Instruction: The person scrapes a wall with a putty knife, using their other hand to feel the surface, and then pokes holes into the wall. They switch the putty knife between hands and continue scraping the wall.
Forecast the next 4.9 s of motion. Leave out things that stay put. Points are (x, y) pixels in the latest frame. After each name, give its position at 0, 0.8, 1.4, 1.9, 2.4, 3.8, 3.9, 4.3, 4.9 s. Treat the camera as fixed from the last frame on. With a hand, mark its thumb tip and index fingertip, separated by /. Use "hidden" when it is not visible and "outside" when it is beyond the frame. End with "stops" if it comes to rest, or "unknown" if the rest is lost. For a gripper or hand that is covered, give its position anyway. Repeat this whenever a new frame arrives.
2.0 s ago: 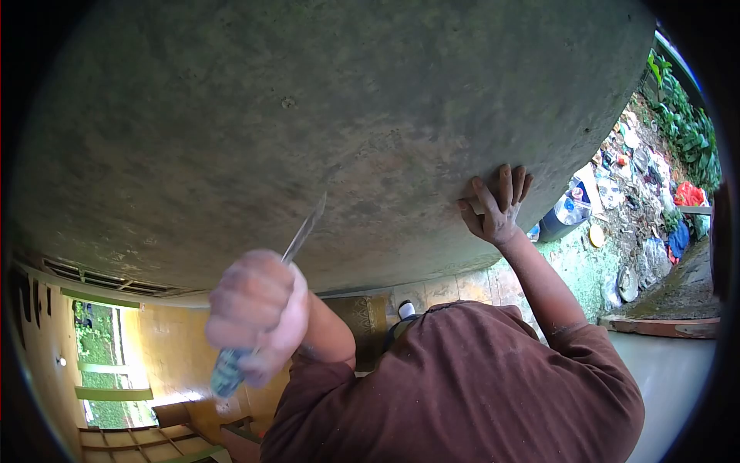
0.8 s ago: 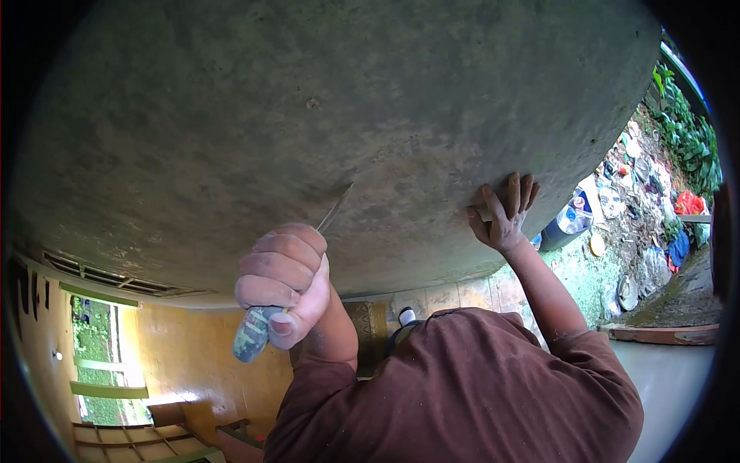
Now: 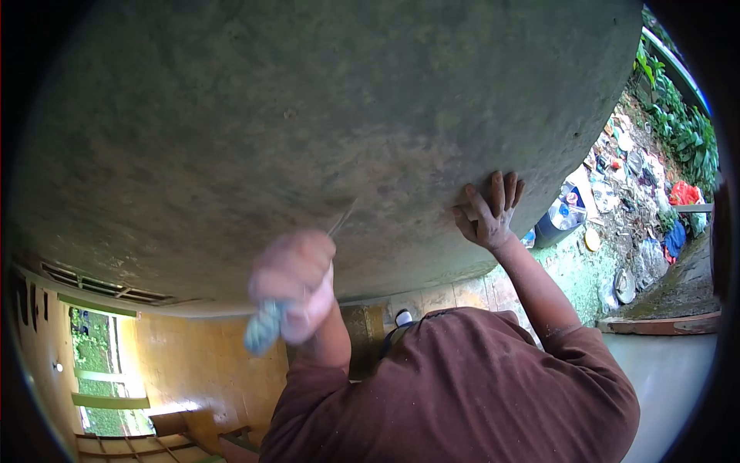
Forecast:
putty knife with gray-green handle: (303, 273) (285, 286) (297, 303) (303, 301) (317, 300) (335, 280) (335, 277) (336, 282) (345, 279)
left hand: (300, 317)/(303, 296) (291, 349)/(292, 318) (303, 383)/(302, 345) (316, 369)/(312, 337) (332, 348)/(328, 313) (362, 311)/(350, 294) (357, 308)/(346, 289) (360, 307)/(349, 290) (361, 302)/(354, 284)

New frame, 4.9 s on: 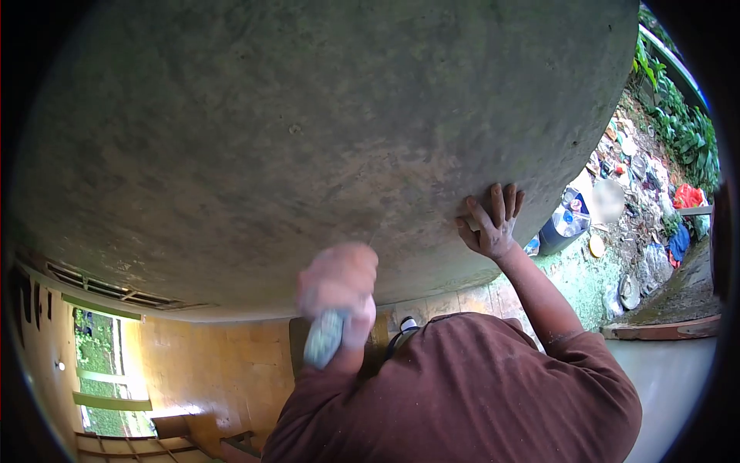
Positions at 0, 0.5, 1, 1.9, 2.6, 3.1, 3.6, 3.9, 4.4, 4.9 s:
putty knife with gray-green handle: (348, 287) (340, 297) (341, 287) (360, 272) (363, 277) (363, 291) (362, 293) (367, 278) (363, 282) (363, 289)
left hand: (363, 309)/(356, 292) (361, 339)/(351, 314) (366, 305)/(352, 293) (385, 297)/(375, 285) (391, 307)/(374, 290) (390, 317)/(377, 300) (394, 338)/(377, 310) (393, 324)/(378, 297) (389, 338)/(377, 309) (393, 338)/(376, 305)

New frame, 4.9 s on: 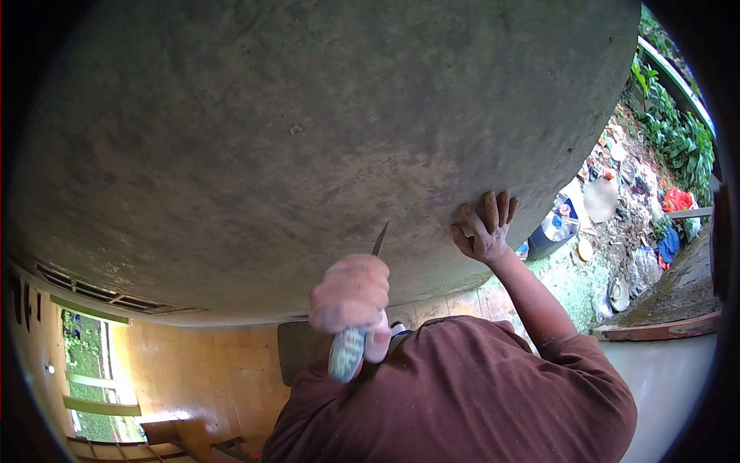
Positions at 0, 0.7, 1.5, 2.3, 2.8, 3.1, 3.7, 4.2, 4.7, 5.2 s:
putty knife with gray-green handle: (363, 294) (369, 292) (374, 291) (375, 280) (457, 305) (465, 297) (442, 266) (426, 279) (434, 284) (450, 288)
left hand: (394, 344)/(375, 311) (396, 326)/(382, 303) (404, 338)/(385, 311) (397, 304)/(379, 287) (482, 315)/(468, 302) (460, 318)/(453, 281) (300, 228)/(251, 221) (300, 229)/(250, 221) unknown
right hand: (453, 225)/(461, 205) (454, 225)/(461, 206) (453, 225)/(460, 207) (454, 226)/(459, 207) (459, 322)/(444, 290) (453, 322)/(444, 301) (440, 307)/(452, 279) (413, 322)/(430, 294) (426, 327)/(435, 300) (447, 348)/(458, 311)

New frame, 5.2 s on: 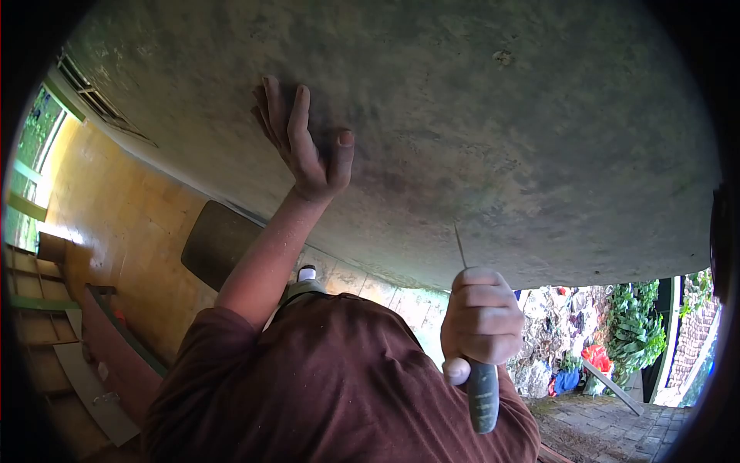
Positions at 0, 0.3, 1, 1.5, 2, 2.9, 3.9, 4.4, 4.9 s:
putty knife with gray-green handle: (475, 317) (450, 311) (470, 310) (485, 301) (478, 293) (472, 281) (475, 279) (495, 319) (497, 311)
right hand: (442, 375)/(461, 340) (406, 334)/(436, 327) (434, 352)/(455, 325) (451, 326)/(469, 309) (448, 315)/(465, 307) (434, 306)/(457, 292) (436, 304)/(453, 293) (471, 365)/(483, 336) (473, 343)/(482, 320)

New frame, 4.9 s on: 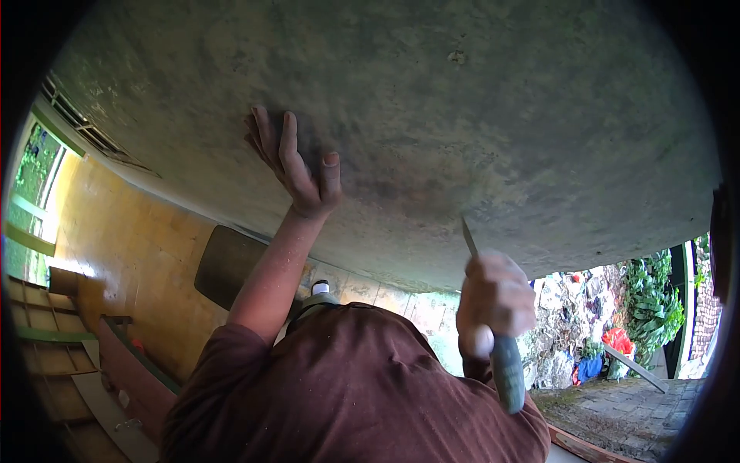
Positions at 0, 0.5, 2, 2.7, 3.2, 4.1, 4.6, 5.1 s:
putty knife with gray-green handle: (493, 301) (483, 292) (493, 299) (476, 287) (480, 282) (509, 300) (511, 285) (508, 279)
right hand: (470, 334)/(481, 312) (462, 329)/(473, 304) (465, 312)/(479, 301) (447, 325)/(462, 298) (449, 317)/(467, 294) (490, 344)/(491, 315) (505, 315)/(496, 296) (496, 306)/(490, 284)

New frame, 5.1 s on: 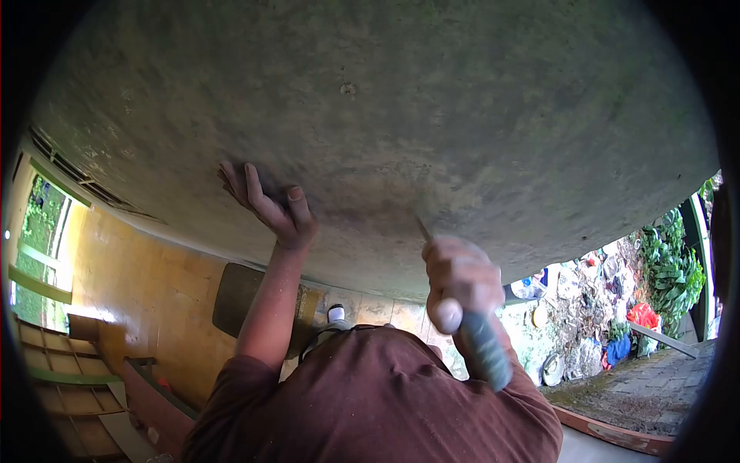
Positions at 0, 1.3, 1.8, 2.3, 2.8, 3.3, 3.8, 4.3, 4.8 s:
putty knife with gray-green handle: (460, 287) (433, 316) (377, 328) (422, 332) (422, 303) (414, 303) (406, 284) (409, 283) (398, 281)
left hand: (294, 189)/(246, 161) (402, 313)/(404, 301) (367, 316)/(385, 285) (221, 242)/(213, 221) (200, 205)/(175, 181) (217, 204)/(181, 177) (219, 200)/(180, 176) (223, 197)/(186, 178) (219, 198)/(186, 179)
right hand: (443, 317)/(447, 294) (470, 321)/(470, 301) (374, 339)/(383, 326) (421, 313)/(416, 325) (426, 274)/(416, 294) (426, 268)/(415, 288) (411, 261)/(399, 285) (414, 250)/(406, 274) (397, 254)/(391, 272)

